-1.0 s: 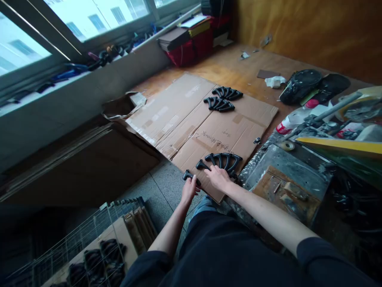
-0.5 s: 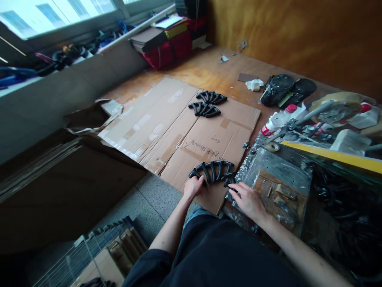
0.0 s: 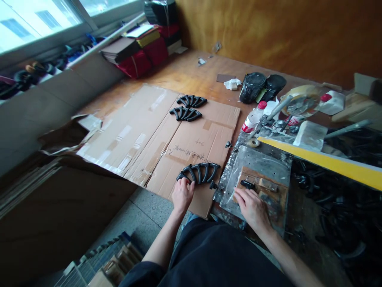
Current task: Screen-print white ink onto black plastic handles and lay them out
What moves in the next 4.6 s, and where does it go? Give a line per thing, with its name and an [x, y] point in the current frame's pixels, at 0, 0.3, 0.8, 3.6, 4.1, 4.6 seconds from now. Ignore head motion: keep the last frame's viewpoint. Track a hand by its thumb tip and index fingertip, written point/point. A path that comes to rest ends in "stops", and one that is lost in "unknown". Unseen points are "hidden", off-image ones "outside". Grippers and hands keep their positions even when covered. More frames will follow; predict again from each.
bunch of nested black handles: [202, 172] [201, 170] [186, 142] [184, 130] stops
black plastic handle: [182, 177] [183, 177] [169, 141] [171, 128] stops
left hand: [194, 183]/[190, 183] [208, 186]/[203, 174] [190, 154]/[187, 147] unknown
right hand: [235, 193]/[233, 189] [206, 179]/[211, 177] [195, 172]/[197, 165] unknown

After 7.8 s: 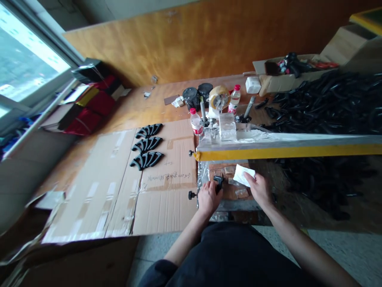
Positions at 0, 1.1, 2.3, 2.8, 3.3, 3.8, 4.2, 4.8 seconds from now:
screen-printing frame with yellow edge: [281, 145] [281, 145] [281, 145] [281, 145] [281, 145] [281, 145] [269, 147] [237, 179]
ink-covered squeegee: [227, 127] [227, 127] [227, 127] [227, 127] [227, 127] [227, 127] [227, 127] [226, 157]
white tissue: [243, 175] [224, 182] [252, 109] hidden hidden hidden hidden hidden
black plastic handle: [218, 183] [206, 194] hidden [210, 189] [249, 185] [244, 180] [230, 180] hidden
left hand: [221, 192]/[216, 189] [209, 200]/[208, 200] [210, 198]/[209, 199] [211, 197]/[209, 197] [243, 192]/[242, 188] [228, 178]/[226, 173] [197, 148]/[206, 144] [211, 187]/[207, 177]
right hand: [244, 174]/[242, 171] [218, 196]/[209, 188] [253, 115]/[252, 114] unknown

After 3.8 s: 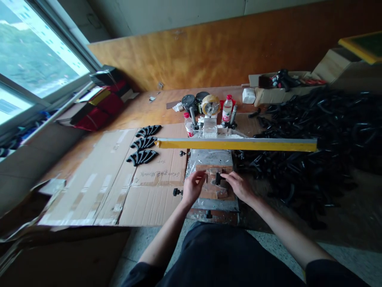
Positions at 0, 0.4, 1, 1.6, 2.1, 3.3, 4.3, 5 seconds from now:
screen-printing frame with yellow edge: [230, 143] [233, 146] [221, 180] [222, 179] [224, 181] [225, 141] [241, 138] [221, 178]
ink-covered squeegee: [209, 128] [209, 128] [209, 157] [206, 175] [210, 149] [210, 127] [210, 127] [210, 154]
black plastic handle: [220, 179] [211, 178] hidden hidden hidden hidden hidden [167, 189]
left hand: [206, 175]/[206, 171] [173, 142]/[185, 141] [194, 185]/[192, 176] [193, 185]/[193, 177] [186, 176]/[190, 172] unknown
right hand: [229, 179]/[222, 175] [220, 179]/[213, 175] [210, 161]/[208, 156] [217, 180]/[212, 181] [218, 148]/[217, 137] [284, 167]/[278, 164] [208, 186]/[203, 176] [213, 157]/[212, 146]

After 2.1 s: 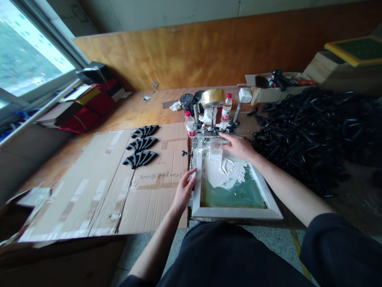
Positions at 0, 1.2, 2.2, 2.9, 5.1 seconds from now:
screen-printing frame with yellow edge: [230, 179] [227, 139] [246, 135] [226, 176] [247, 135]
ink-covered squeegee: [216, 147] [216, 125] [216, 125] [216, 152] [215, 122]
right hand: [225, 145]/[223, 135] [287, 162]/[280, 159] [215, 185]/[210, 175] [219, 155]/[217, 144] [264, 176]/[256, 176]

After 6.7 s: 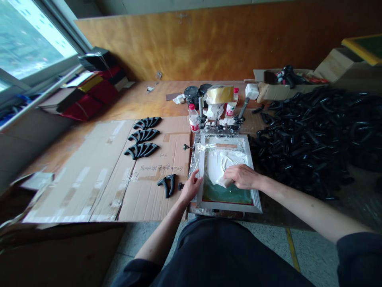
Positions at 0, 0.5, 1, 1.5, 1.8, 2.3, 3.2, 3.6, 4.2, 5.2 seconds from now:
screen-printing frame with yellow edge: [226, 173] [228, 175] [260, 132] [258, 131] [258, 131] [259, 129] [227, 172] [227, 173] [240, 164] [256, 130]
ink-covered squeegee: [226, 179] [219, 152] [223, 117] [223, 117] [223, 117] [223, 117] [219, 165] [219, 178] [224, 117] [224, 117]
black plastic handle: hidden hidden [222, 172] [177, 186] [157, 187] [159, 187] [164, 187] stops
black plastic handle: hidden hidden hidden hidden [250, 173] [216, 173] hidden hidden hidden hidden
left hand: [202, 178]/[199, 171] [201, 177]/[197, 166] [186, 133]/[197, 133] [178, 181]/[183, 187] [164, 185]/[165, 196] [183, 132]/[195, 135] [202, 178]/[199, 170] [202, 177]/[199, 170] [189, 149]/[199, 151] unknown
right hand: [230, 179]/[226, 182] [220, 159]/[215, 147] [232, 164]/[237, 165] [246, 173]/[238, 175] [256, 174]/[247, 169] [214, 177]/[210, 170] [224, 168]/[220, 168] [227, 178]/[219, 177] [257, 132]/[254, 130] [265, 165]/[261, 160]

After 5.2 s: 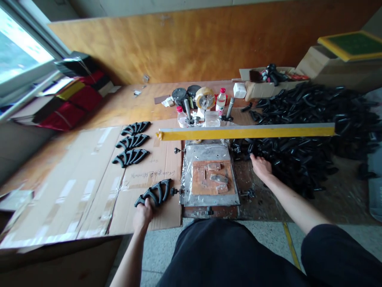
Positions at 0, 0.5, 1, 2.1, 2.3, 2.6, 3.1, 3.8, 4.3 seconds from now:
screen-printing frame with yellow edge: [239, 131] [239, 131] [223, 175] [218, 174] [219, 176] [233, 154] [240, 132] stops
ink-covered squeegee: [212, 119] [212, 119] [212, 119] [213, 178] [210, 150] [209, 117] stops
black plastic handle: [251, 151] [208, 174] hidden hidden hidden [211, 175] [194, 186] [140, 201] [133, 206]
black plastic handle: hidden hidden hidden hidden hidden hidden hidden [253, 158] [208, 173]
right hand: [255, 162]/[252, 158] [213, 175]/[209, 173] [239, 157]/[238, 154] [216, 178]/[209, 176] [211, 151]/[206, 139] [242, 137]/[240, 139] [208, 185]/[209, 186] [255, 155]/[249, 153] [218, 174]/[209, 171]

